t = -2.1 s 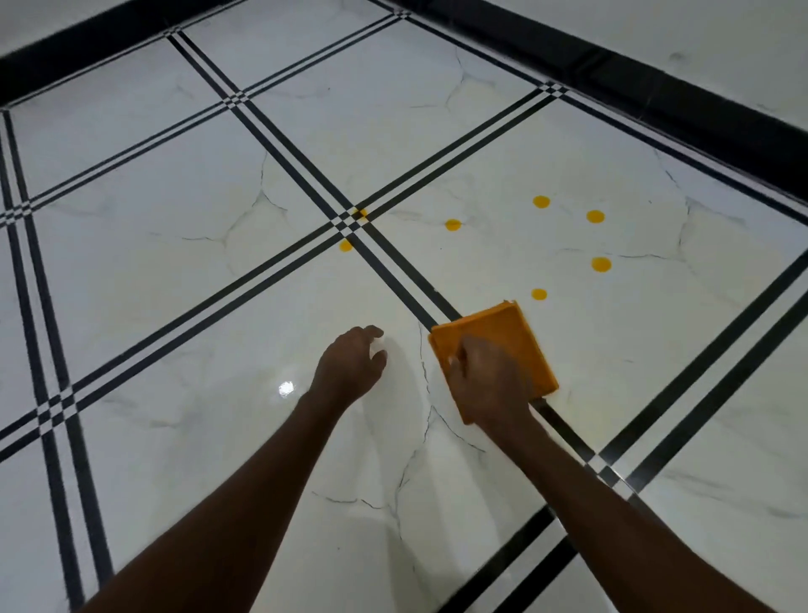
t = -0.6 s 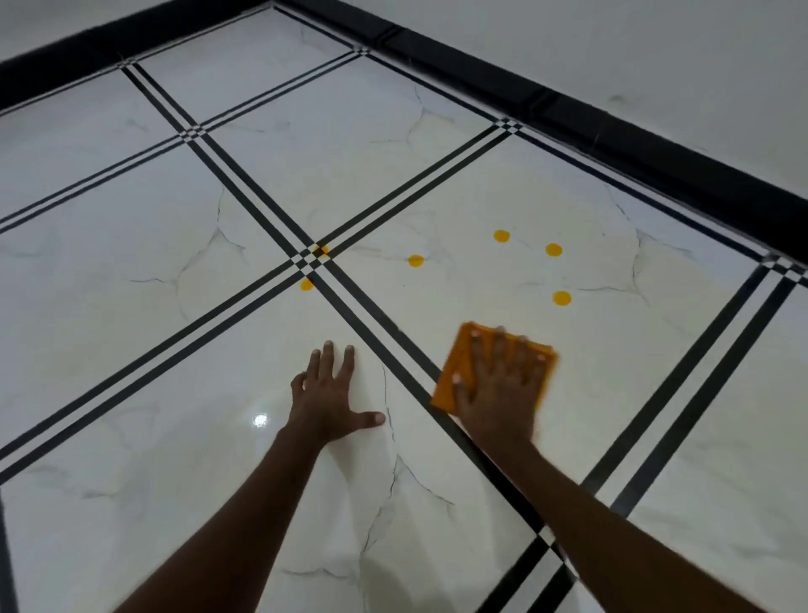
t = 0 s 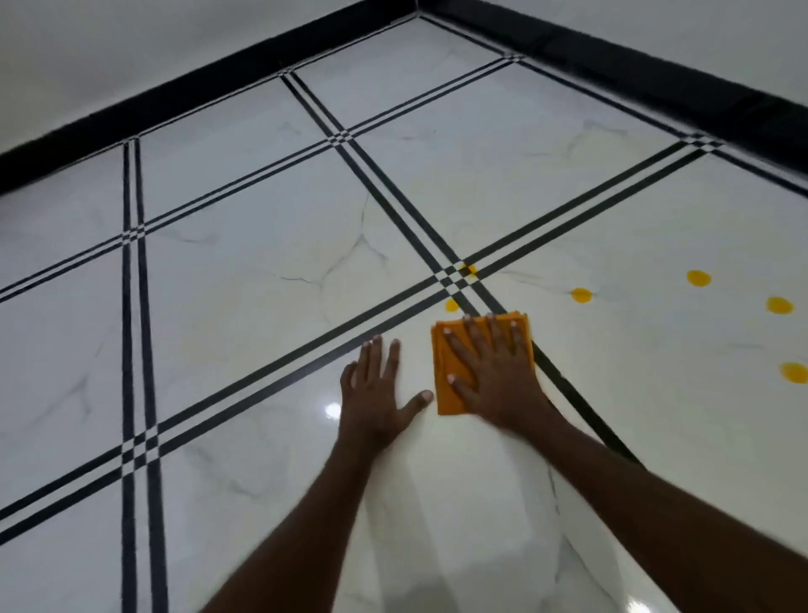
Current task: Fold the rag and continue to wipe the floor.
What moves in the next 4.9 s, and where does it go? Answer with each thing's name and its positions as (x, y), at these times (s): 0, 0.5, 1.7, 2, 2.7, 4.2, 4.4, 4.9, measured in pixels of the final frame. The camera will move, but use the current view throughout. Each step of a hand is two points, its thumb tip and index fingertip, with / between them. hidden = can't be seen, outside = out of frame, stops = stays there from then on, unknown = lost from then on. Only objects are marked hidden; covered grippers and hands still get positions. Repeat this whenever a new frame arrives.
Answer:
orange rag: (484, 364) (424, 310) (528, 301) (530, 355) (691, 328) outside (701, 341) (666, 397)
left hand: (430, 388)/(392, 338) (415, 386)/(383, 343) (422, 384)/(389, 341) (430, 387)/(387, 337) (560, 420)/(501, 335) (608, 413)/(593, 322) (608, 412)/(594, 321) (588, 414)/(575, 328)
right hand: (453, 376)/(455, 329) (391, 315)/(402, 276) (497, 303)/(513, 271) (495, 363)/(508, 316) (652, 322)/(677, 291) outside (659, 339)/(681, 299) (621, 393)/(654, 349)

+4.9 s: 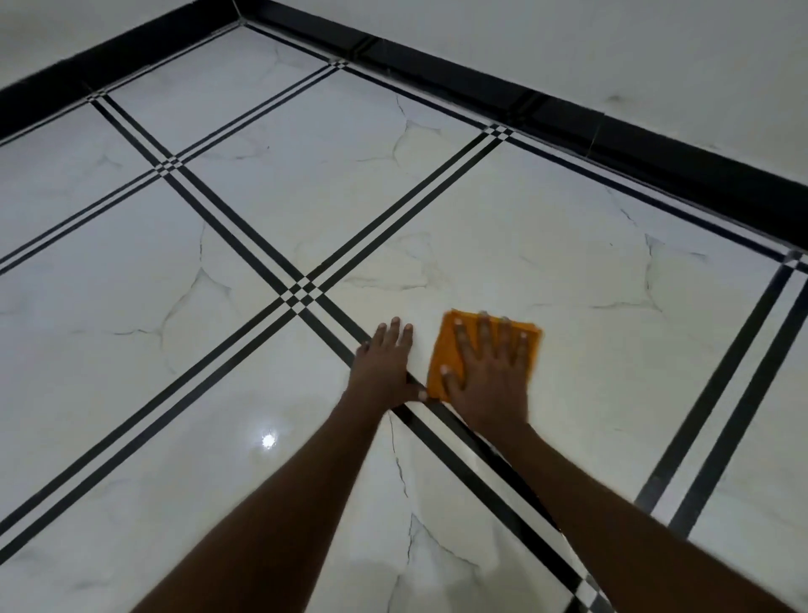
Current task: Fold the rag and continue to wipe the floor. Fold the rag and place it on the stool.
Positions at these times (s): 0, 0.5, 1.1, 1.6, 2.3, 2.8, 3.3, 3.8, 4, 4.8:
orange rag: (484, 360) (461, 371) (422, 379) (482, 339) (456, 352) (307, 296) hidden hidden hidden hidden
left hand: (427, 393)/(405, 318) (387, 415)/(355, 356) (370, 426)/(337, 363) (350, 424)/(330, 369) (286, 446)/(259, 399) (253, 303)/(240, 291) unknown
right hand: (450, 366)/(470, 321) (420, 379)/(449, 333) (379, 401)/(398, 340) (426, 356)/(464, 304) (373, 383)/(418, 340) (335, 218)/(333, 222) unknown

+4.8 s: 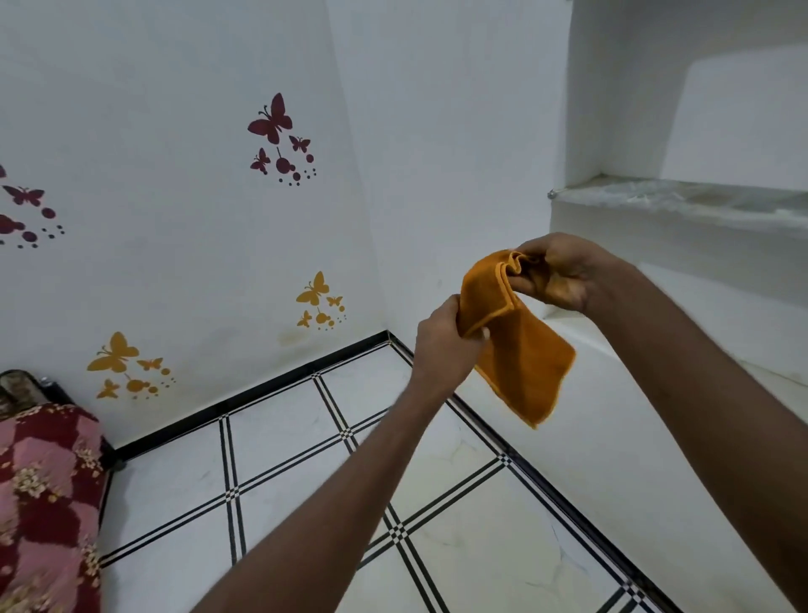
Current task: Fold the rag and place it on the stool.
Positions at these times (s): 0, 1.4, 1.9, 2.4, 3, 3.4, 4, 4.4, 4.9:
orange rag: (515, 339) (467, 358) (471, 346) (460, 303) (445, 298) (452, 290) (477, 311) (489, 345) (480, 378)
left hand: (492, 326)/(475, 302) (461, 303)/(459, 300) (457, 293)/(457, 295) (383, 239)/(380, 232) (354, 239)/(352, 225) (351, 243)/(351, 237) (374, 260)/(380, 278) (387, 303)/(383, 295) (422, 303)/(420, 311)
right hand: (510, 253)/(504, 258) (472, 303)/(480, 306) (491, 287)/(490, 296) (533, 230)/(528, 223) (528, 259)/(527, 234) (551, 254)/(553, 248) (547, 241)/(554, 253) (564, 273)/(571, 271) (514, 291)/(515, 297)

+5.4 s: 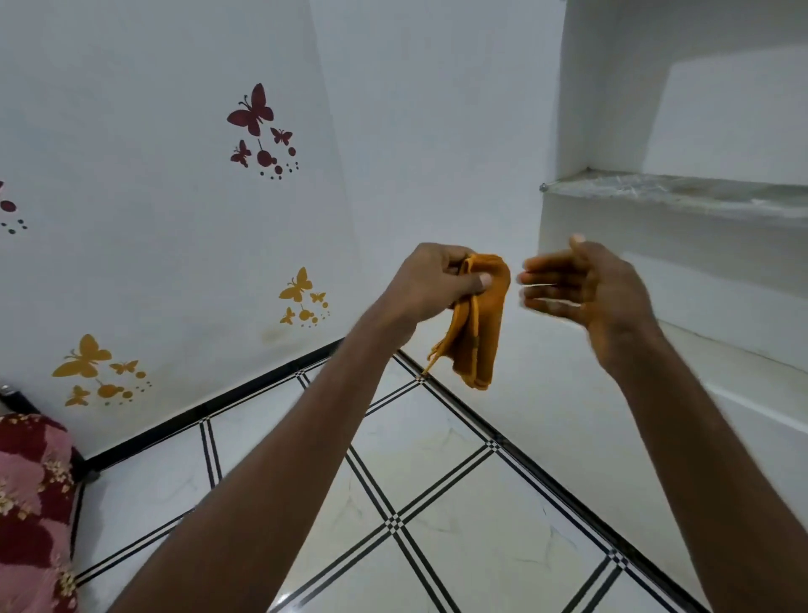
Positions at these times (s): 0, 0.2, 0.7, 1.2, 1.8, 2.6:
orange rag: (475, 321) (515, 347) outside hidden hidden hidden
left hand: (487, 278)/(486, 278) (484, 264)/(490, 267) (745, 543)/(739, 556) unknown
right hand: (575, 237)/(531, 268) (590, 320)/(534, 343) outside unknown

